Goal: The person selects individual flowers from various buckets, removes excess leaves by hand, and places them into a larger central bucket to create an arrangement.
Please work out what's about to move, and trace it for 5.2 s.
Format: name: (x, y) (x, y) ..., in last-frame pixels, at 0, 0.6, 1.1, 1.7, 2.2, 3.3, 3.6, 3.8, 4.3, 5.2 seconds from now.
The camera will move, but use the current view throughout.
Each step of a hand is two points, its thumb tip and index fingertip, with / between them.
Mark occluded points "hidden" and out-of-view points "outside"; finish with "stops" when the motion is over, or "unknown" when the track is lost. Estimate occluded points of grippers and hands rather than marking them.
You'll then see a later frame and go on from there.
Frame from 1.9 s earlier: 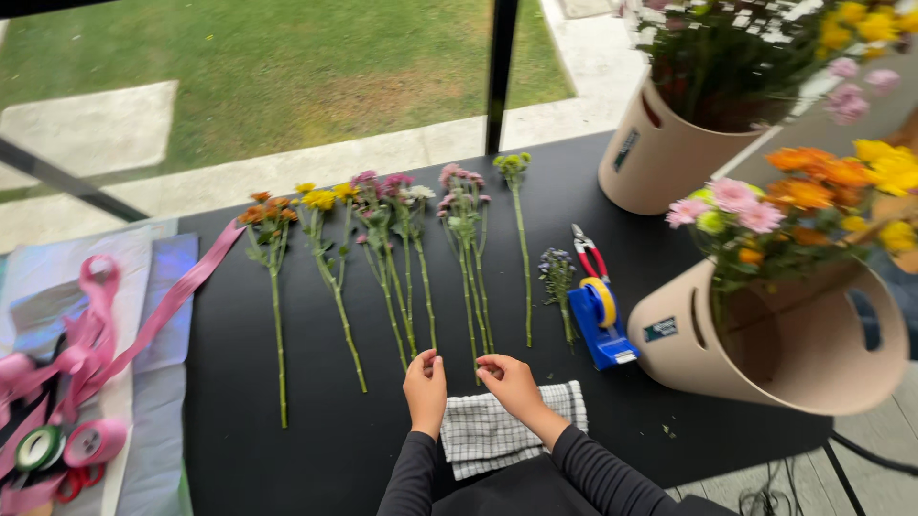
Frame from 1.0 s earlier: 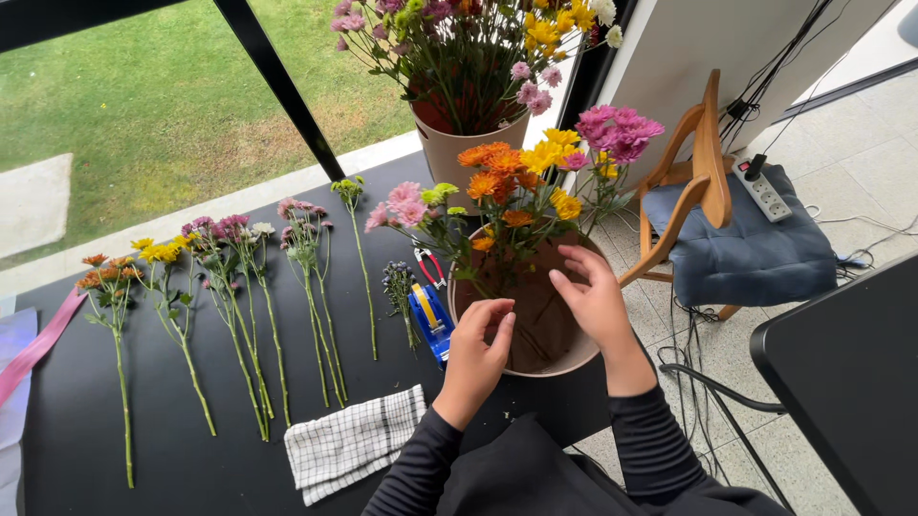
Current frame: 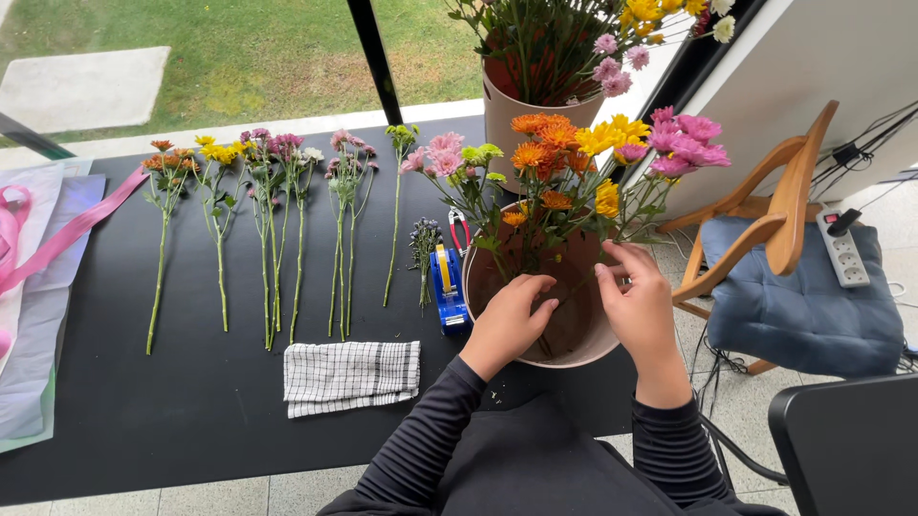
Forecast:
magenta chrysanthemum stem: (643, 212) (562, 264) (322, 300) (318, 316) (336, 318) (318, 308) (317, 308) (317, 309) (335, 284) (315, 327)
left hand: (554, 301)/(553, 282) (572, 313)/(572, 313) (457, 295)/(461, 289) (428, 308)/(436, 304) (441, 310)/(448, 307) (459, 301)/(460, 294) (457, 306)/(459, 297) (457, 306)/(458, 299) (465, 309)/(469, 298) (466, 311)/(464, 303)
right hand: (599, 269)/(603, 245) (572, 321)/(572, 300) (564, 345)/(562, 315) (526, 352)/(558, 294) (536, 348)/(553, 300) (512, 347)/(547, 289) (507, 350)/(542, 290) (510, 352)/(546, 290) (533, 335)/(540, 317) (539, 342)/(558, 298)

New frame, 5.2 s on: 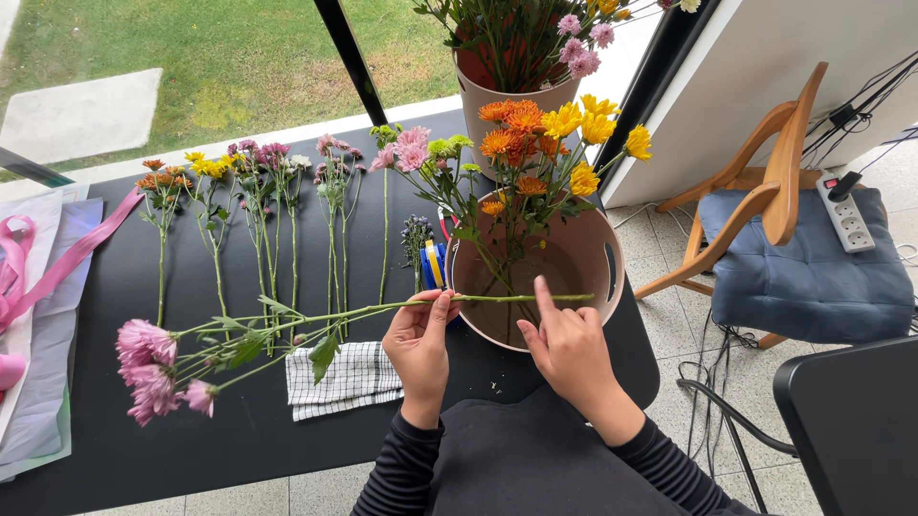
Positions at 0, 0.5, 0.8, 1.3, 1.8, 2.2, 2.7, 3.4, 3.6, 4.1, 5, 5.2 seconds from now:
magenta chrysanthemum stem: (294, 324) (252, 294) (221, 257) (249, 223) (258, 186) (251, 207) (267, 210) (278, 217) stops
left hand: (445, 299)/(443, 291) (408, 300)/(408, 294) (362, 312)/(354, 287) (301, 321)/(304, 297) (268, 345)/(271, 332) (269, 346)/(276, 337) (280, 343)/(287, 335) (274, 344)/(283, 337) (282, 335)/(292, 326) (363, 299)/(368, 280) (543, 265)/(527, 229) (541, 256)/(531, 226)
right hand: (522, 324)/(537, 280) (516, 327)/(505, 311) (449, 355)/(442, 350) (359, 364)/(363, 364) (285, 325)/(292, 332) (273, 312)/(277, 318) (278, 309)/(283, 319) (289, 312)/(299, 311) (302, 312)/(308, 310) (349, 285)/(348, 275) (530, 237)/(530, 220) (527, 245)/(521, 230)

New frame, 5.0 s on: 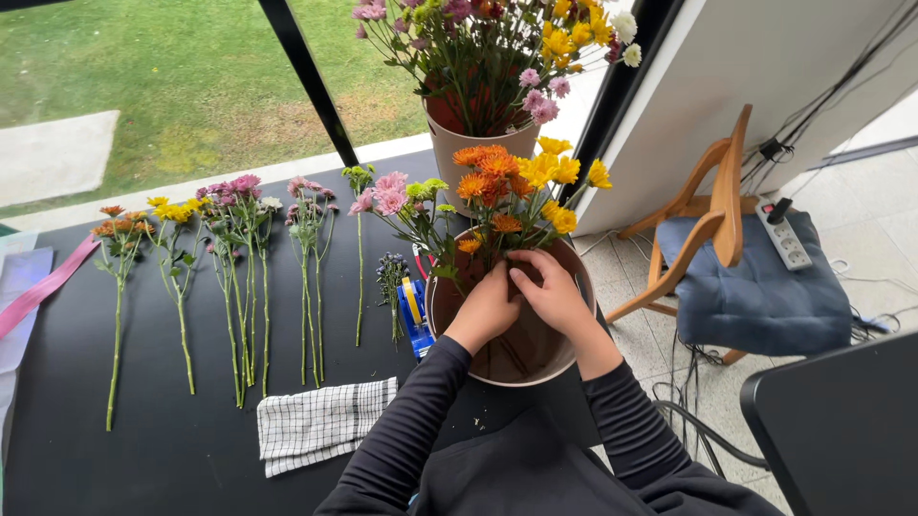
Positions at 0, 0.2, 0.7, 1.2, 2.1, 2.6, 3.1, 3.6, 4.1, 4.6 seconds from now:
yellow chrysanthemum stem: (534, 222) (547, 230) (553, 248) (530, 248) (331, 335) (339, 337) (325, 326) (319, 333) (316, 339) (308, 343)
left hand: (523, 296)/(505, 262) (521, 288)/(509, 259) (521, 286)/(515, 271) (522, 278)/(520, 278) (377, 325)/(382, 323) (381, 331)/(384, 327) (399, 334)/(384, 315) (381, 330)/(370, 320) (376, 333)/(366, 325) (368, 336)/(357, 327)
right hand: (509, 269)/(507, 254) (507, 278)/(501, 263) (502, 307)/(492, 278) (529, 305)/(514, 298) (534, 329)/(547, 284) (513, 341)/(520, 301) (524, 320)/(521, 310) (498, 345)/(519, 288) (502, 345)/(523, 288) (520, 338)/(557, 281)

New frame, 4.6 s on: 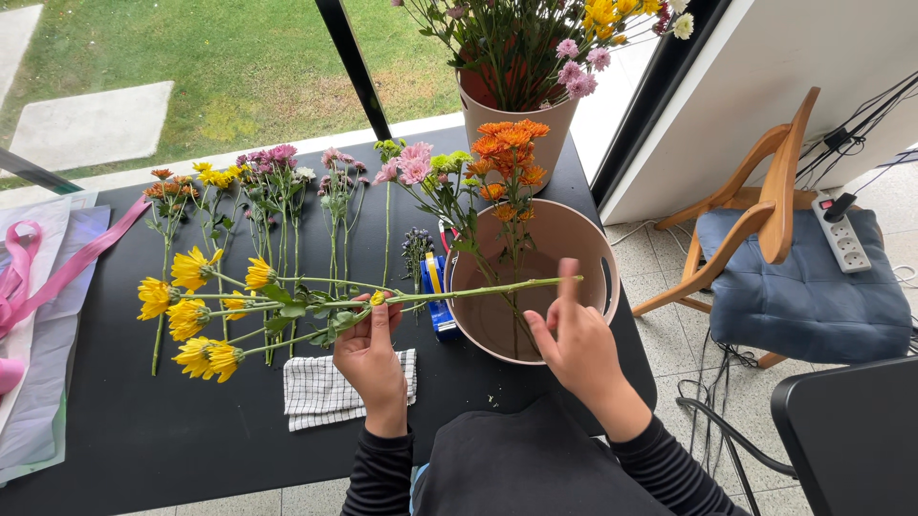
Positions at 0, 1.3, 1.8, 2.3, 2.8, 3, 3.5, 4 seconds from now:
yellow chrysanthemum stem: (323, 304) (330, 307) (337, 303) (331, 306) (328, 309) (332, 310) (327, 309) (223, 307)
left hand: (382, 303)/(372, 294) (389, 308)/(393, 298) (395, 307)/(389, 295) (392, 307)/(388, 297) (390, 309)/(384, 299) (391, 311)/(387, 301) (379, 319)/(373, 305) (273, 332)/(262, 311)
right hand: (533, 318)/(575, 262) (533, 320)/(584, 279) (526, 323)/(548, 278) (538, 315)/(552, 276) (532, 318)/(557, 271) (531, 321)/(550, 275) (528, 320)/(525, 306) (423, 369)/(409, 351)

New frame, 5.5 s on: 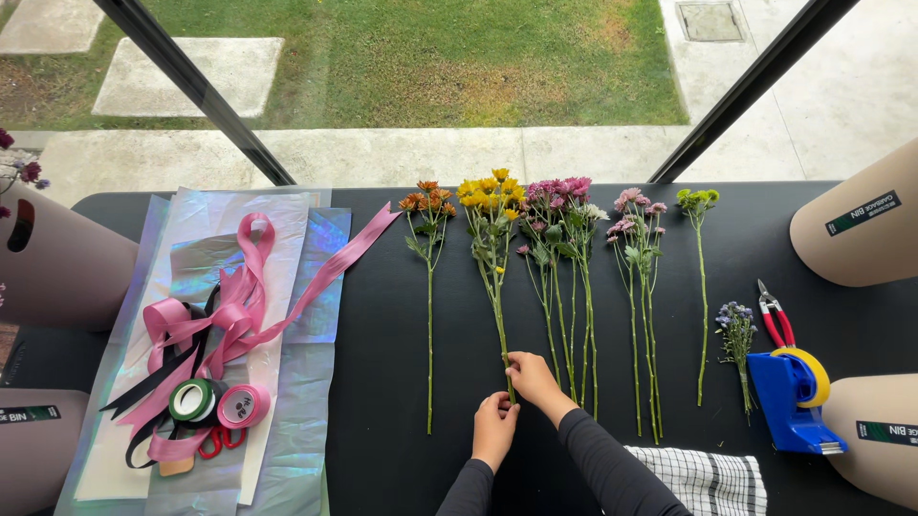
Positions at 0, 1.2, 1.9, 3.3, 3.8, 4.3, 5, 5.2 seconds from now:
yellow chrysanthemum stem: (493, 272) (516, 272) stops
left hand: (516, 404)/(513, 396) (598, 420)/(600, 409) outside outside outside outside outside outside
right hand: (509, 369)/(503, 364) (595, 404)/(581, 386) outside outside outside outside outside outside

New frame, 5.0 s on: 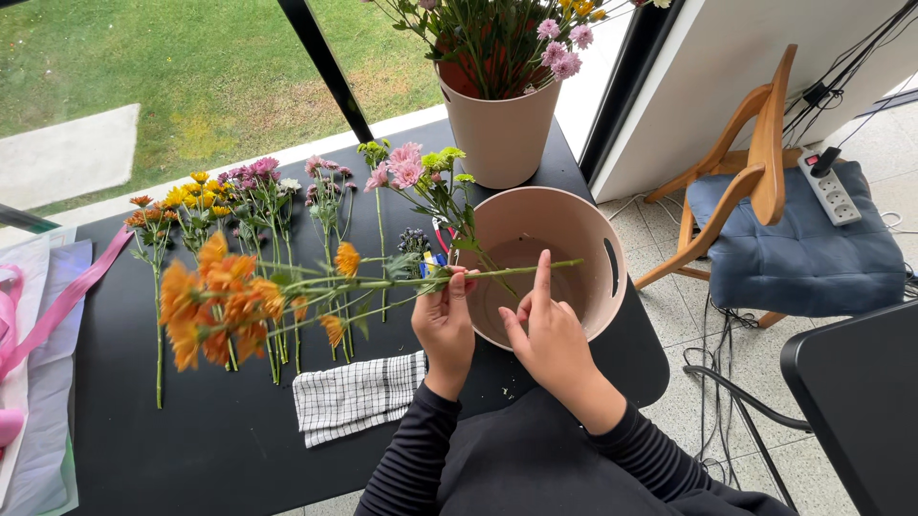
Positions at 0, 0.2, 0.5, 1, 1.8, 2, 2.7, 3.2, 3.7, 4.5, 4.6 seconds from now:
orange chrysanthemum stem: (351, 287) (331, 296) (321, 298) (317, 309) (299, 319) (298, 320) (296, 313) (299, 307) (302, 300) (300, 308) (298, 311)
left hand: (456, 280)/(462, 271) (441, 283)/(447, 274) (430, 285)/(435, 275) (460, 288)/(458, 268) (436, 284)/(438, 278) (436, 285)/(438, 278) (434, 286)/(434, 277) (434, 285)/(434, 277) (437, 286)/(435, 280) stops
right hand: (507, 310)/(547, 255) (512, 307)/(549, 249) (511, 300)/(522, 259) (520, 284)/(520, 277) (495, 313)/(516, 260) (497, 311)/(517, 259) (483, 324)/(519, 262) (472, 342)/(509, 272) (474, 333)/(511, 269) (495, 326)/(545, 264) (500, 327)/(549, 267)

